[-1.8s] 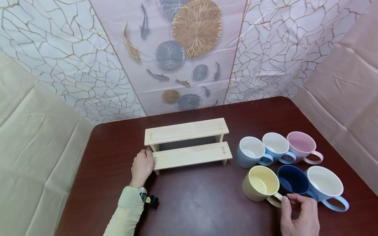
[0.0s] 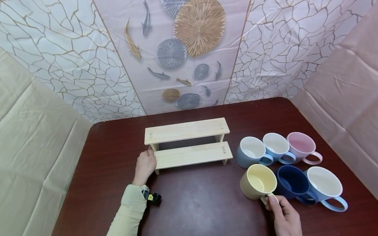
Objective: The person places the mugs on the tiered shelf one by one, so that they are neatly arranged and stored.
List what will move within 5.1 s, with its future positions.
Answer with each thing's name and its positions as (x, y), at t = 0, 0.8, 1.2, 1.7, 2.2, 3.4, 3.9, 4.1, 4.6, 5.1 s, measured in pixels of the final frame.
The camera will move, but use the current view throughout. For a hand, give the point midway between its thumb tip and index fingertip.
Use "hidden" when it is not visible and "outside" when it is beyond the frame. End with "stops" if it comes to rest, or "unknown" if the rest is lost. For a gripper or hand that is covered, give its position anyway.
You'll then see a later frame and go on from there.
yellow mug: (259, 182) (256, 184) (248, 180) (236, 168) (214, 147) (166, 123) (160, 122) stops
right hand: (273, 197) (271, 197) (264, 193) (251, 181) (230, 161) (179, 132) (171, 129) (170, 130) (169, 130) (174, 130)

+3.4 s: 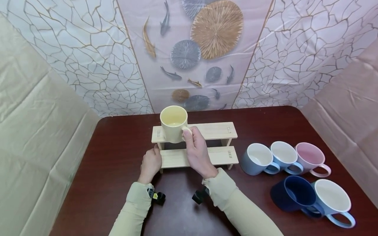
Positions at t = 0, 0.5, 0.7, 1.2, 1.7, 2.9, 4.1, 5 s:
yellow mug: (174, 123) (168, 121) stops
right hand: (188, 133) (180, 129) (178, 130) (178, 130) (183, 130) (317, 177) (341, 209) (323, 208)

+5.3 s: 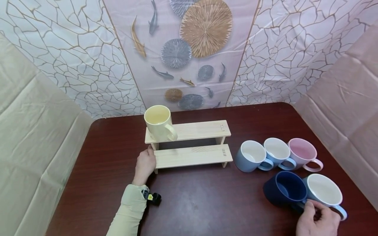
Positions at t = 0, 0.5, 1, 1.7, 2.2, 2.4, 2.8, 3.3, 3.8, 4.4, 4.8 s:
dark blue mug: (286, 188) (286, 189) (284, 188) (282, 188) (283, 192) (284, 190) (277, 180) (247, 153) (224, 133) (202, 121) (193, 119)
right hand: (313, 202) (308, 200) (303, 202) (298, 205) (302, 208) (304, 207) (298, 198) (267, 170) (241, 146) (217, 130) (208, 126)

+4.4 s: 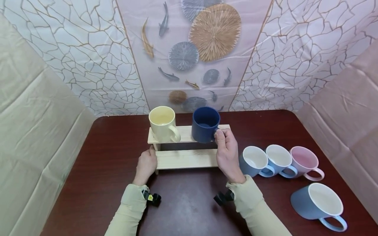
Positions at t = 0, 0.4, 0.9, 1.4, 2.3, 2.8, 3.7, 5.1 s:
dark blue mug: (206, 125) (197, 121) (194, 122) (191, 122) stops
right hand: (220, 134) (212, 130) (208, 129) (205, 129) (204, 129) (213, 131) (323, 179) (348, 212)

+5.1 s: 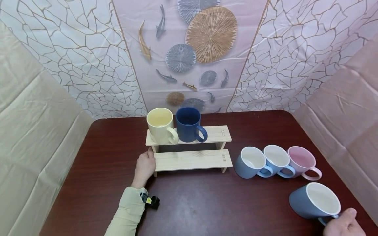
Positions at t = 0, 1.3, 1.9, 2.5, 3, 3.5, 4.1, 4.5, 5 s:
light blue mug with white interior: (315, 201) hidden (314, 199) (310, 191) (305, 182) (285, 168) (260, 150) (245, 135) (236, 129)

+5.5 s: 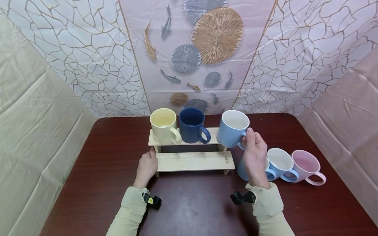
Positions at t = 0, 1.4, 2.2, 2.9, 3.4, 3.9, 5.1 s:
light blue mug with white interior: (233, 128) (220, 124) stops
right hand: (249, 134) (235, 129) (234, 129) (252, 135) (290, 160) (287, 174) (276, 177)

